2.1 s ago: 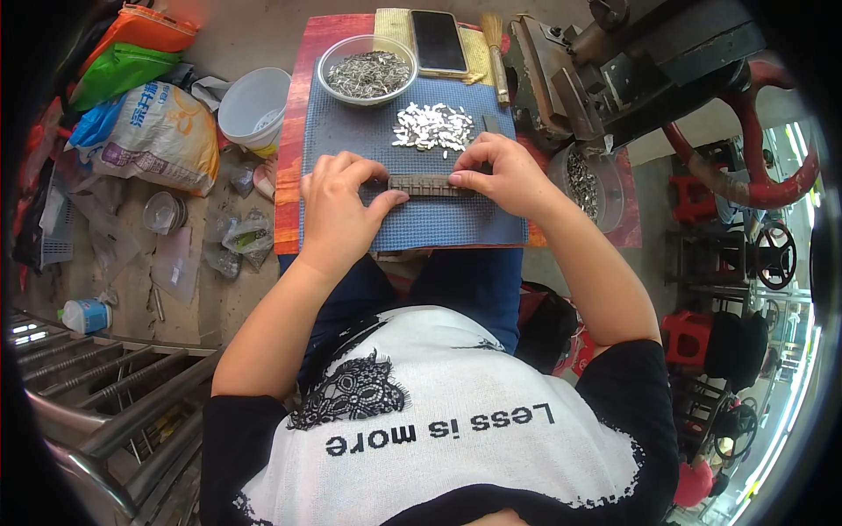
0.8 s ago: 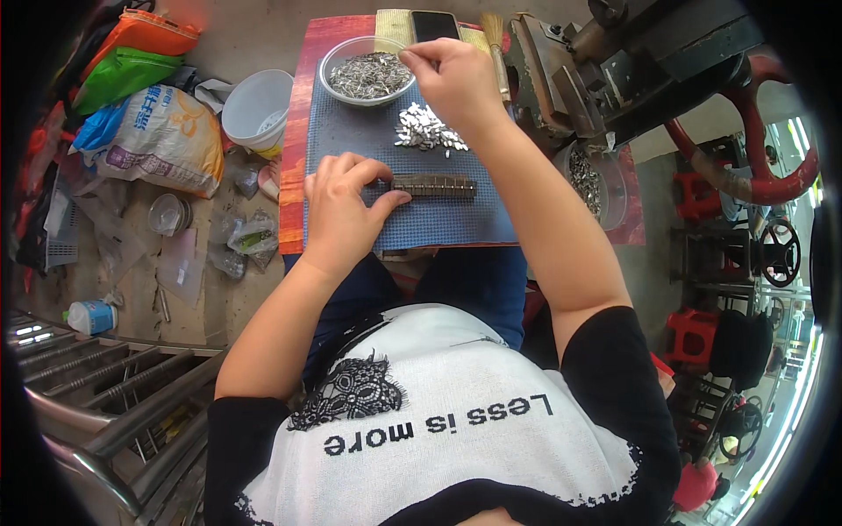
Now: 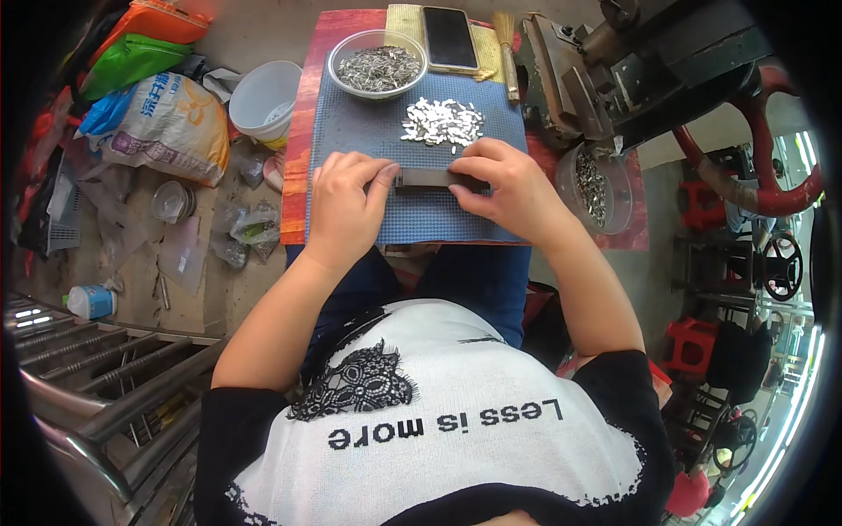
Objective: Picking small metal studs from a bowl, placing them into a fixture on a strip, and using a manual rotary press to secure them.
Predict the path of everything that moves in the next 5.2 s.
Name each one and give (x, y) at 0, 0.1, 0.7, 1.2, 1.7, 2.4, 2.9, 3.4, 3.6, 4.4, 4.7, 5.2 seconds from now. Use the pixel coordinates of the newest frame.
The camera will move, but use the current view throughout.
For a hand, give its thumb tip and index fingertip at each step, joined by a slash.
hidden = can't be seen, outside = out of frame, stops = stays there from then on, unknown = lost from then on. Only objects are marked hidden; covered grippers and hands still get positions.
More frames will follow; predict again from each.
slotted dark metal fixture bar: (433, 181) (431, 181) (435, 189) (590, 90) (590, 103) (589, 103) (574, 79) (572, 87) (584, 99) (613, 176) (622, 167) (478, 173)
flat gray metal strip: (430, 175) (428, 175) (432, 186) (584, 99) (613, 88) (719, 198) (764, 181) (756, 182) (757, 184) hidden hidden (502, 127)
left hand: (394, 172)/(391, 171) (395, 173)/(391, 172) (411, 196)/(401, 177) (585, 148)/(566, 50) (590, 149)/(566, 47) (592, 150)/(563, 40) (586, 112)/(548, 14) (581, 120)/(542, 19) (586, 146)/(547, 31) (587, 198)/(622, 85) (504, 183)/(505, 83) (441, 100)/(432, 75)
right hand: (460, 190)/(457, 169) (456, 191)/(453, 172) (458, 201)/(458, 181) (595, 109)/(606, 108) (609, 100)/(608, 106) (719, 175)/(717, 182) (787, 171)/(791, 178) (749, 178)/(756, 184) (750, 180)/(757, 186) (612, 182)/(612, 183) (620, 172)/(616, 170) (480, 190)/(485, 165)

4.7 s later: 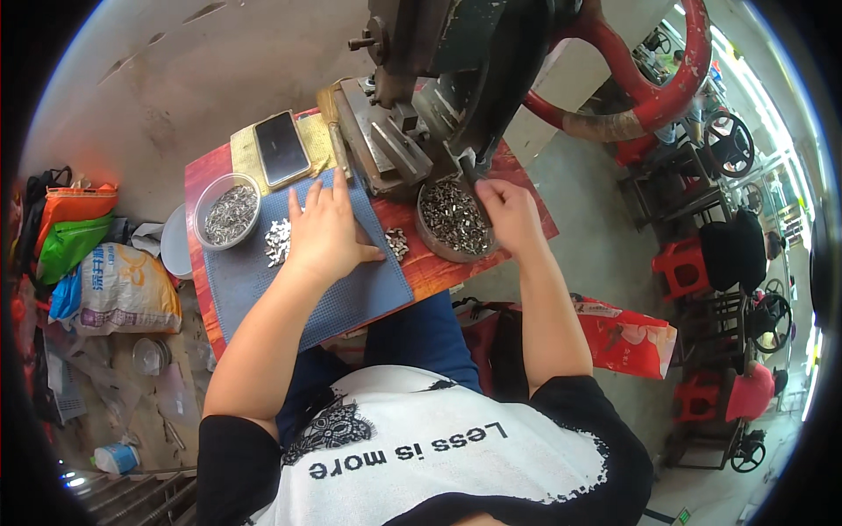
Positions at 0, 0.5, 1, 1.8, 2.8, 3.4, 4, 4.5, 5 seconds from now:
slotted dark metal fixture bar: (476, 179) (331, 271) (306, 297) stops
left hand: (373, 257)/(332, 169) (275, 225)/(263, 206) (283, 268)/(281, 261) (276, 258)/(274, 250) (280, 293)/(277, 288) (287, 312)/(279, 296) (289, 262)/(287, 252) (284, 284)/(278, 278) (284, 301)/(283, 291)
right hand: (478, 184)/(477, 183) (341, 282)/(337, 258) (321, 260)/(321, 252) (343, 285)/(342, 278) (334, 248)/(334, 238) (328, 278)/(326, 269) (310, 247)/(306, 240) (324, 287)/(319, 279) (312, 264)/(310, 257)

